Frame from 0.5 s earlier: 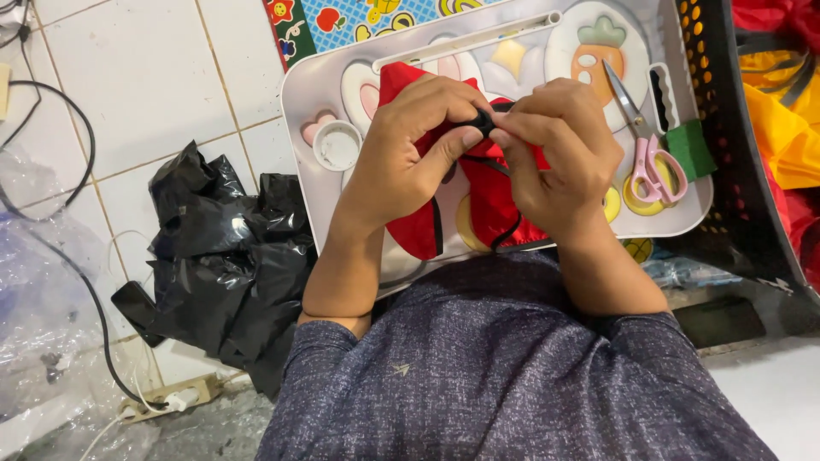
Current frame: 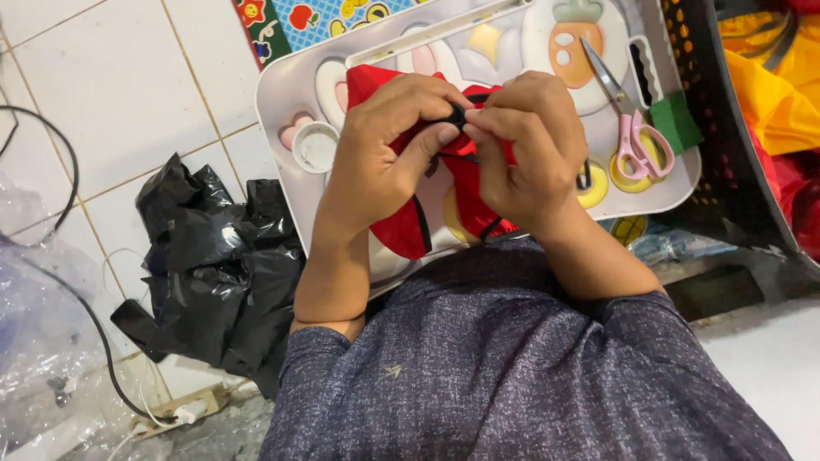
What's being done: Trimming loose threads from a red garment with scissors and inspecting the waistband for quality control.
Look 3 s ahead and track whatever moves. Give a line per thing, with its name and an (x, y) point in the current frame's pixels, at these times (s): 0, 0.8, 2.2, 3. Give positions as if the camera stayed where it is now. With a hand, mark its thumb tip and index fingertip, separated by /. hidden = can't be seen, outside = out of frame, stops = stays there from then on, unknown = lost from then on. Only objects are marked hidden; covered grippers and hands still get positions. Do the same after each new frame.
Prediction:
red garment with black trim: (459, 173) (463, 162) (430, 177) (432, 176)
pink-handled scissors: (628, 115) (630, 112) (548, 153) (541, 149)
left hand: (456, 122)/(461, 128) (447, 120)/(453, 124) (431, 102)/(433, 103) (438, 108)/(440, 111)
right hand: (477, 117)/(476, 117) (643, 165)/(657, 151) (540, 213)/(565, 180) (540, 197)/(566, 180)

